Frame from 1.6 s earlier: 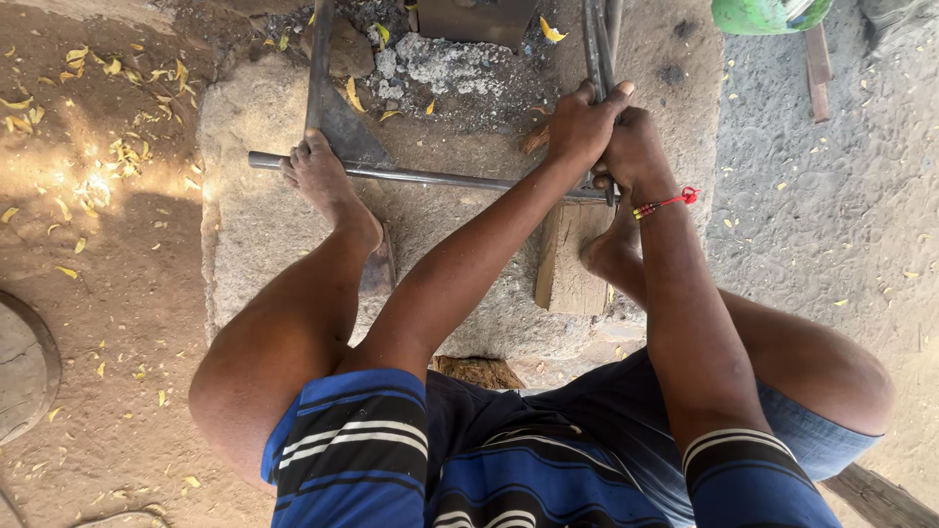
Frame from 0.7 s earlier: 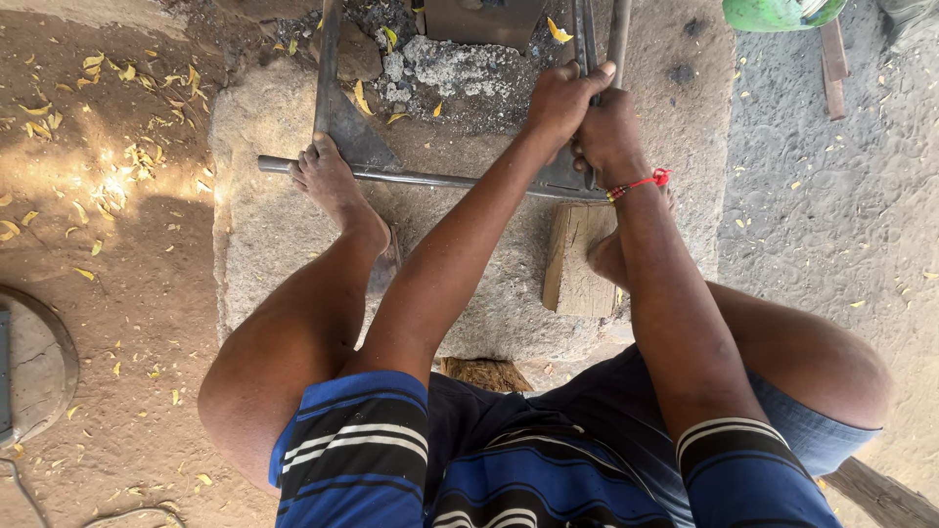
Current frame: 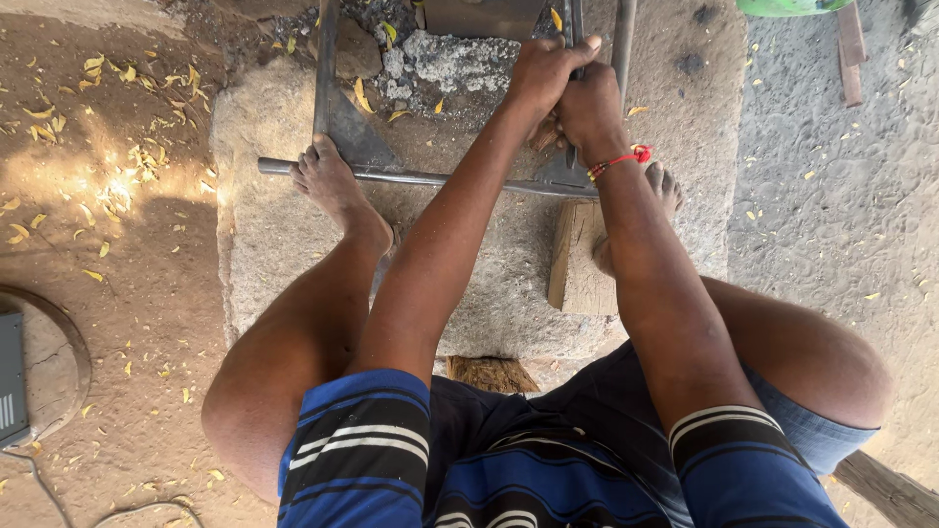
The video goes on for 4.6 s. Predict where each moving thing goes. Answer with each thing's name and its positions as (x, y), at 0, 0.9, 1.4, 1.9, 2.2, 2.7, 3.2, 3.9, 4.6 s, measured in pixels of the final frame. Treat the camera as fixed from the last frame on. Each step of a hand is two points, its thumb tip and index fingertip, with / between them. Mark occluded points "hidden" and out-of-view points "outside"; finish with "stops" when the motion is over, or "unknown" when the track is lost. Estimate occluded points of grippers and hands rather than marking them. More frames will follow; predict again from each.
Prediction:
long metal blacksmith tongs: (574, 29) (591, 52) (602, 60) (616, 73) (622, 83) (630, 93) (612, 65) (586, 45) (574, 33)
left hand: (594, 41)/(581, 64) (613, 72)/(602, 99) (628, 81)/(617, 104) (647, 92)/(627, 120) (655, 102)/(636, 124) (660, 123)/(644, 144) (639, 84)/(625, 109) (603, 68)/(591, 83) (595, 43)/(580, 70)
right hand: (554, 78)/(552, 93) (575, 105)/(576, 124) (590, 116)/(594, 132) (609, 135)/(613, 146) (617, 142)/(617, 152) (626, 152)/(621, 167) (603, 120)/(601, 136) (570, 100)/(572, 116) (554, 76)/(556, 92)

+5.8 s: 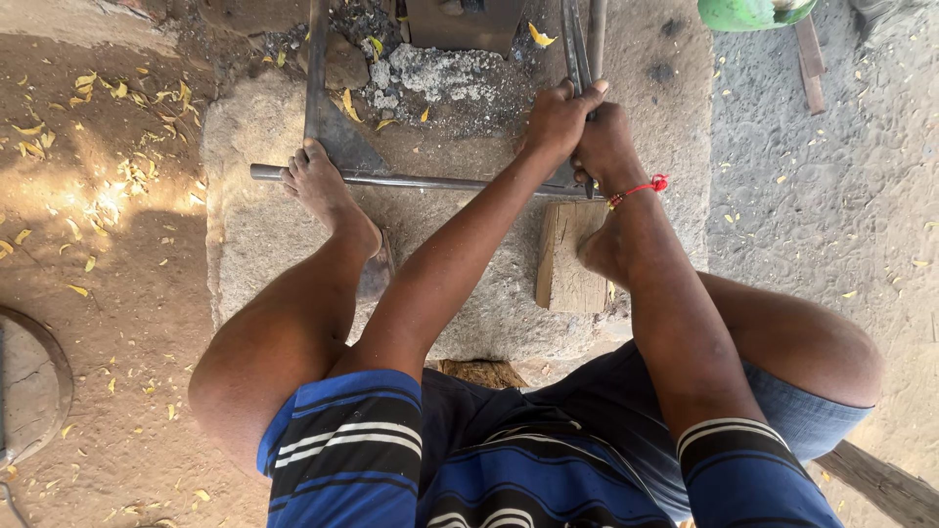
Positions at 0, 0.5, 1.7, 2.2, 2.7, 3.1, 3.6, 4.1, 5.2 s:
long metal blacksmith tongs: (578, 62) (586, 68) (430, 50) (467, 20) outside outside outside outside outside
left hand: (603, 83)/(593, 107) (611, 90)/(596, 115) (466, 65)/(473, 76) (498, 9)/(483, 38) (480, 5)/(480, 37) outside/(467, 15) outside/(464, 10) outside (476, 16)/(448, 30)
right hand: (568, 118)/(570, 134) (579, 127)/(582, 142) (461, 168)/(464, 163) (466, 97)/(467, 113) (475, 70)/(481, 75) (467, 45)/(464, 63) (455, 71)/(464, 67) (471, 50)/(476, 40) (447, 100)/(459, 113)

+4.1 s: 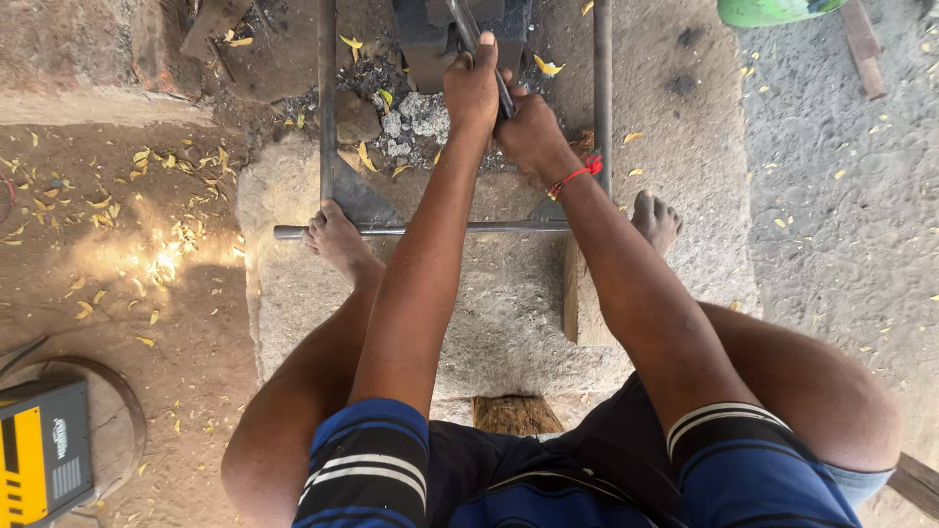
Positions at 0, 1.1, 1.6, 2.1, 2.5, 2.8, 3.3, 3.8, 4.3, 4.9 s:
long metal blacksmith tongs: (469, 37) (443, 65) (428, 80) (393, 90) (376, 114) (373, 124) (372, 144) (387, 124) (400, 104) (427, 97)
curved flat metal blade: hidden outside outside (382, 1) (383, 12) (386, 16) (396, 29) (406, 19) (386, 14) hidden
left hand: (489, 35)/(494, 60) (493, 83)/(467, 96) (458, 115)/(449, 123) (420, 133)/(417, 141) (406, 158)/(400, 166) (400, 166)/(395, 174) (396, 179)/(392, 193) (412, 160)/(414, 173) (442, 126)/(430, 150) (444, 130)/(453, 138)
right hand: (490, 118)/(495, 106) (472, 166)/(486, 174) (442, 184)/(457, 196) (395, 206)/(410, 207) (366, 229)/(384, 229) (356, 243)/(372, 244) (353, 264)/(379, 254) (364, 240)/(389, 229) (409, 208)/(417, 210) (422, 187)/(431, 173)

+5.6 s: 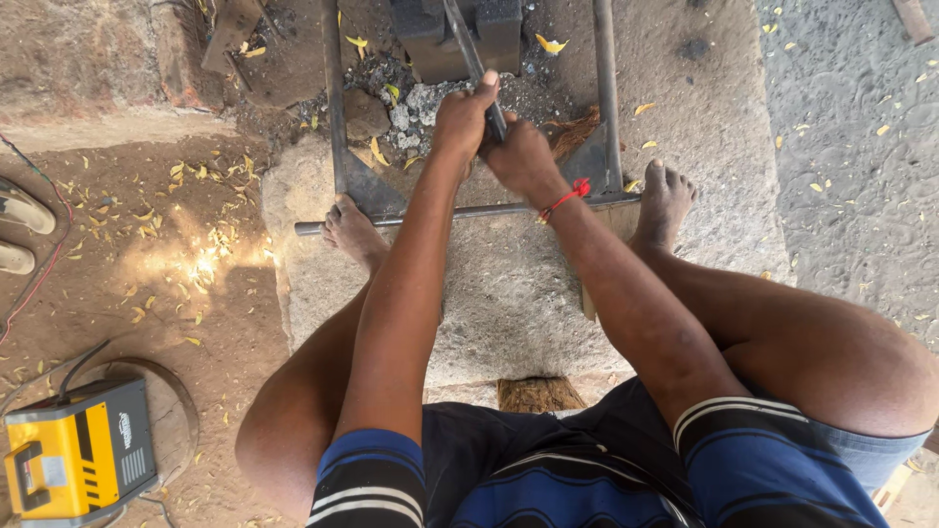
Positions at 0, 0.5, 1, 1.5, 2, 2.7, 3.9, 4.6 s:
long metal blacksmith tongs: (471, 59) (485, 45) (488, 33) (494, 31) (489, 47) (467, 68) (434, 103) (443, 83)
curved flat metal blade: hidden hidden hidden hidden hidden outside (421, 6) hidden
left hand: (492, 75)/(495, 108) (507, 57)/(509, 92) (513, 34)/(509, 67) (522, 38)/(523, 80) (521, 63)/(516, 104) (494, 96)/(493, 131) (450, 145)/(458, 162) (467, 109)/(463, 145)
right hand: (485, 144)/(493, 141) (499, 126)/(522, 136) (512, 109)/(535, 113) (511, 117)/(551, 109) (515, 137)/(541, 141) (488, 159)/(503, 162) (440, 200)/(444, 185) (448, 172)/(461, 177)

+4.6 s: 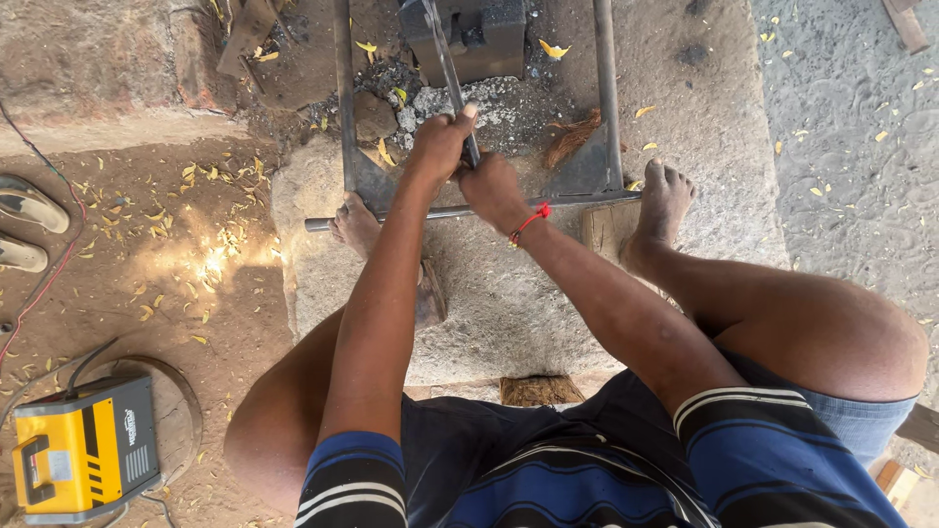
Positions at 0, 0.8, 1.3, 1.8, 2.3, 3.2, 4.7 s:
long metal blacksmith tongs: (452, 82) (482, 62) (491, 60) (502, 52) (515, 47) (525, 41) (504, 45)
left hand: (474, 107)/(469, 141) (505, 79)/(499, 115) (511, 74)/(511, 109) (523, 68)/(521, 103) (536, 55)/(530, 93) (532, 25)/(526, 64) (522, 32)/(519, 77)
right hand: (455, 167)/(467, 173) (486, 146)/(513, 155) (493, 144)/(522, 152) (505, 133)/(527, 151) (517, 129)/(537, 141) (525, 106)/(544, 111) (519, 111)/(538, 112)

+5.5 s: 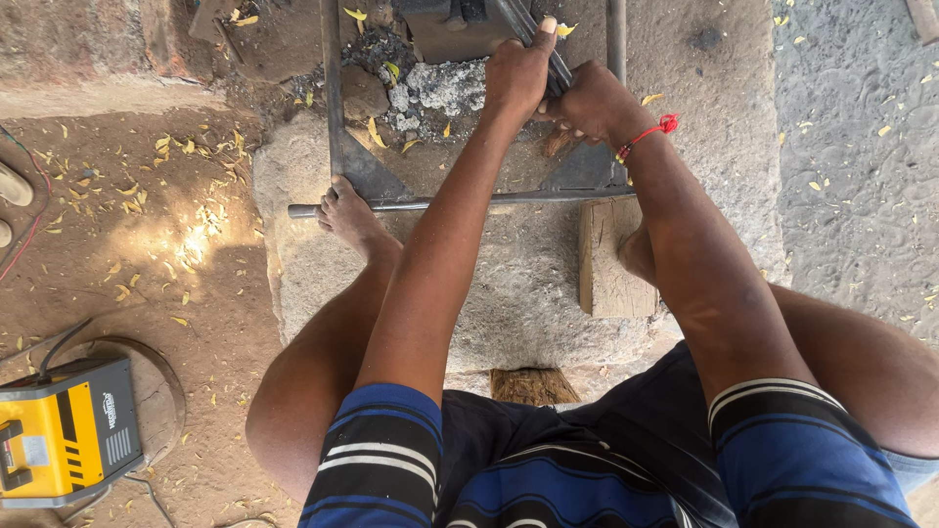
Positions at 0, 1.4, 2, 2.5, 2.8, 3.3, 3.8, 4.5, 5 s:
long metal blacksmith tongs: (528, 32) (428, 46) (399, 72) (382, 90) (383, 127) (418, 112) (446, 86) (458, 64) (469, 53)
curved flat metal blade: hidden hidden outside outside (394, 3) (431, 6) outside hidden hidden
left hand: (547, 25)/(542, 70) (462, 92)/(436, 74) (427, 120)/(415, 117) (407, 129)/(410, 143) (411, 172)/(403, 168) (454, 161)/(441, 165) (476, 108)/(469, 133) (481, 91)/(480, 111) (486, 86)/(494, 103)
right hand: (538, 113)/(559, 121) (448, 151)/(456, 122) (411, 181)/(425, 149) (381, 197)/(405, 158) (373, 236)/(402, 202) (406, 228)/(433, 194) (444, 198)/(466, 161) (456, 167)/(472, 143) (470, 156)/(490, 123)

